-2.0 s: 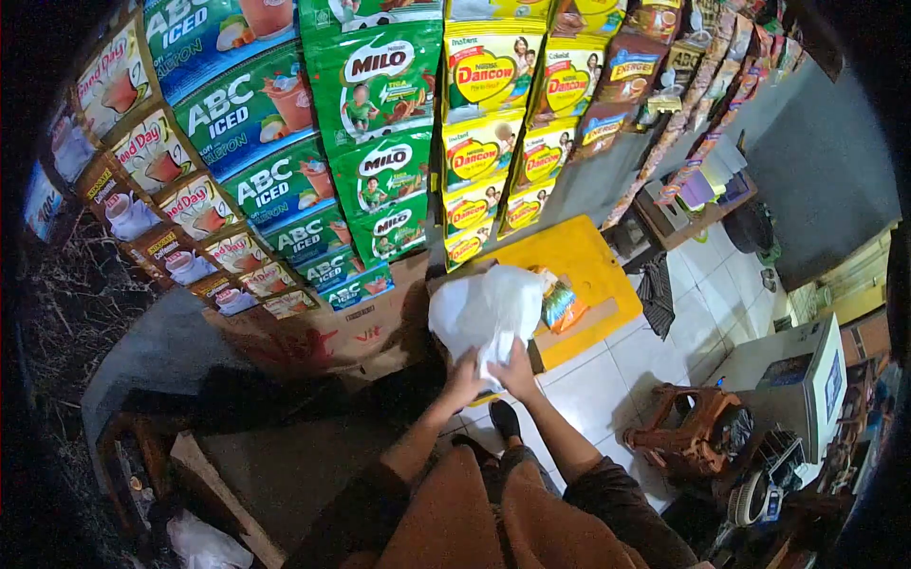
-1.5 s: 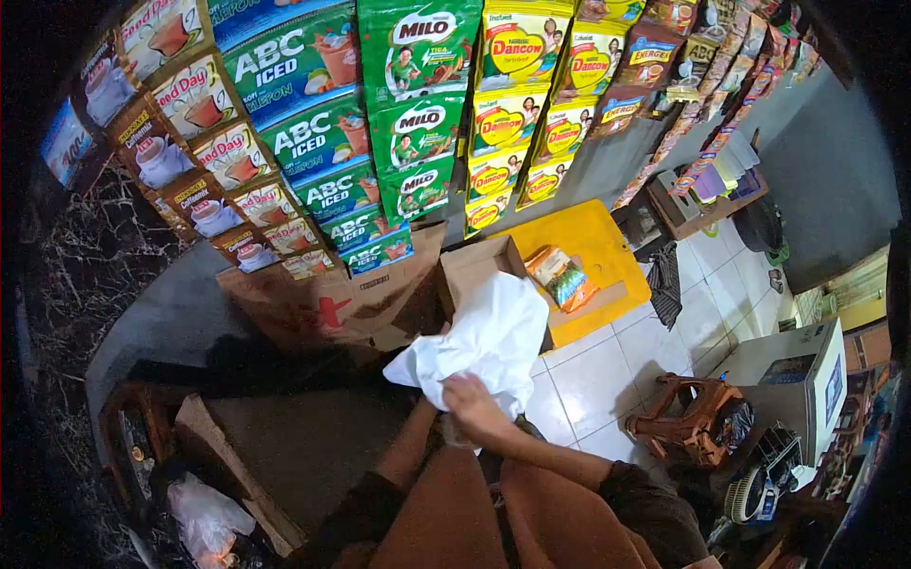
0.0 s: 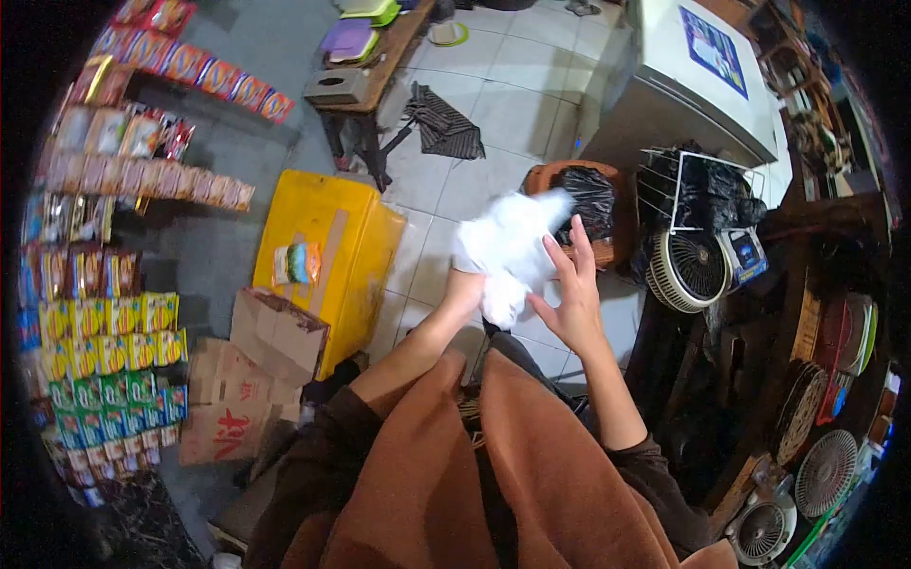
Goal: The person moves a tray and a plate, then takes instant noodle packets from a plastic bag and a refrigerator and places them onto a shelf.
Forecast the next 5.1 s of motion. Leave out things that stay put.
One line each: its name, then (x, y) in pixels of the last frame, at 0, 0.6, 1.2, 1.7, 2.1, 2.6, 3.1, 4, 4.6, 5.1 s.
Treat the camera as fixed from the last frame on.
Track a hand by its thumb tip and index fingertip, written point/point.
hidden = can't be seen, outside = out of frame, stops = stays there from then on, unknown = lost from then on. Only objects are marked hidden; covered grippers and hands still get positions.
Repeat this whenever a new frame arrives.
white plastic bag: (508, 249) (708, 185) (678, 186) hidden hidden hidden hidden hidden hidden (654, 446)
gray refrigerator door: hidden hidden hidden (359, 531) (359, 531) (359, 531) (359, 531) (342, 535) (354, 551) (379, 559)
left hand: (502, 256)/(497, 236) (677, 202)/(688, 184) (506, 263)/(510, 227) (321, 454)/(303, 446) outside outside outside outside outside outside
right hand: (540, 293)/(545, 240) (677, 209)/(683, 206) (674, 209)/(690, 211) (320, 342)/(304, 338) (321, 515)/(312, 518) outside outside outside outside outside

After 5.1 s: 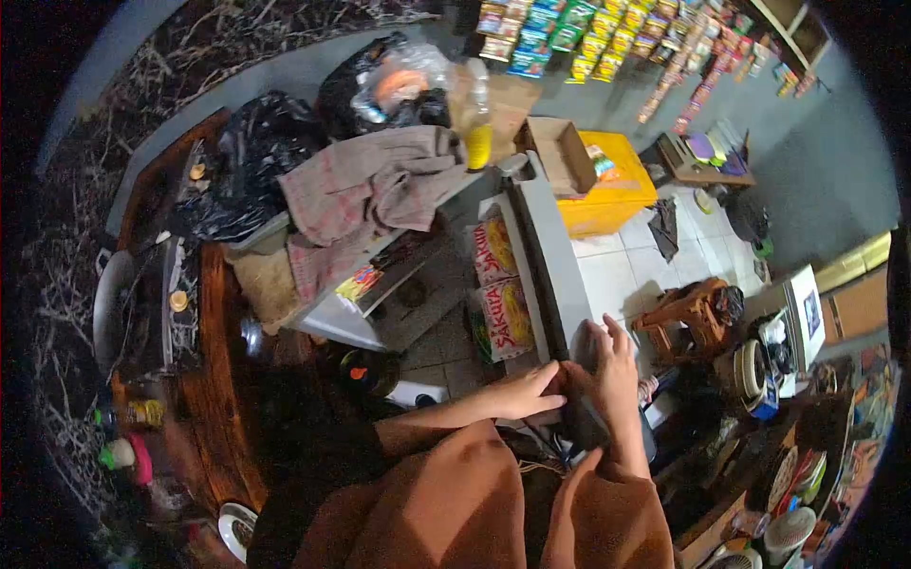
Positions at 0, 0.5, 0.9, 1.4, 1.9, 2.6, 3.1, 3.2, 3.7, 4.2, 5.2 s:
gray refrigerator door: (555, 284) (597, 259) (615, 252) (615, 252) (619, 248) (568, 262) (495, 295) (477, 294) (407, 262) (407, 262) hidden
Sakura instant noodle packet: (494, 250) (534, 255) (540, 252) (545, 248) (509, 290) (459, 320) (404, 307) (389, 307) (445, 270) (665, 156) (670, 3)
Sakura instant noodle packet: (505, 319) (505, 319) (588, 292) (595, 284) (681, 328) (630, 380) (525, 400) (536, 384) (587, 300) (694, 231) (712, 42)
left hand: (564, 398)/(559, 375) (520, 264)/(506, 254) (521, 242)/(513, 247) (517, 235)/(521, 240) (480, 263)/(503, 264) (432, 280)/(480, 280) (370, 289)/(414, 276) (356, 292)/(399, 281) (402, 294)/(440, 283) (634, 180)/(626, 162) (667, 8)/outside
right hand: (573, 366)/(595, 323) (641, 332)/(665, 300) (604, 318)/(602, 323) (607, 300)/(604, 297) (703, 326)/(700, 326) (653, 349)/(647, 346) (547, 360)/(518, 357) (553, 348)/(523, 347) (606, 293)/(577, 284) (704, 249)/(683, 235) (725, 52)/(725, 38)

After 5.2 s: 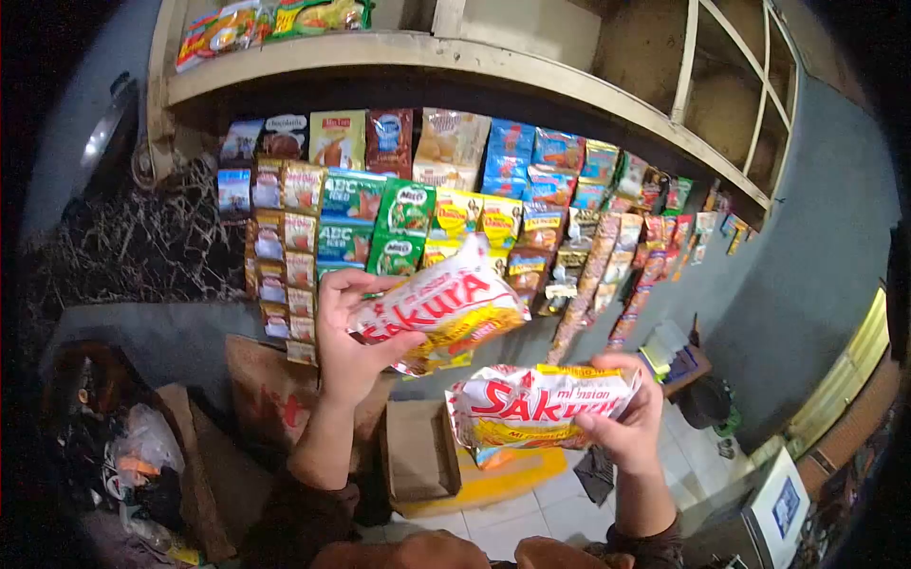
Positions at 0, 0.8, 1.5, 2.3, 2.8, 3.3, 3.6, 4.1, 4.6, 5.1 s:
Sakura instant noodle packet: (538, 407) outside outside outside (383, 15) (399, 10) (401, 21) (404, 30) (395, 27) (401, 17)
green instant noodle packet: (319, 17) (319, 17) (319, 17) (319, 15) (306, 14) (287, 17) stops
left hand: (422, 336)/(367, 277) outside (418, 12)/outside (330, 25)/outside (308, 41)/outside (353, 8)/outside (356, 16)/(360, 9) (348, 28)/(357, 17) (348, 30)/(359, 3) (355, 12)/outside
right hand: (579, 417)/(596, 354) outside outside outside outside outside outside/(396, 2) outside (380, 22)/(397, 12) (382, 24)/(398, 12)

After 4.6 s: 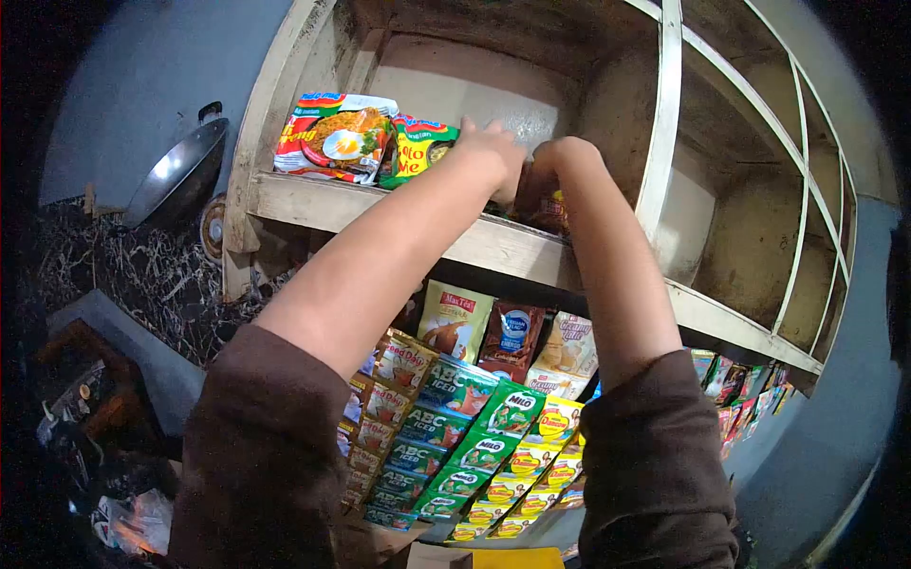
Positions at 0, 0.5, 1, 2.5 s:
green instant noodle packet: (434, 154) (433, 153) (435, 153) (457, 163)
left hand: (501, 195)/(513, 156) (518, 176)/(522, 131) (507, 178)/(522, 138) (439, 185)/(429, 165)
right hand: (532, 191)/(546, 177) (536, 196)/(546, 175) (558, 163)/(556, 153) (552, 209)/(554, 197)

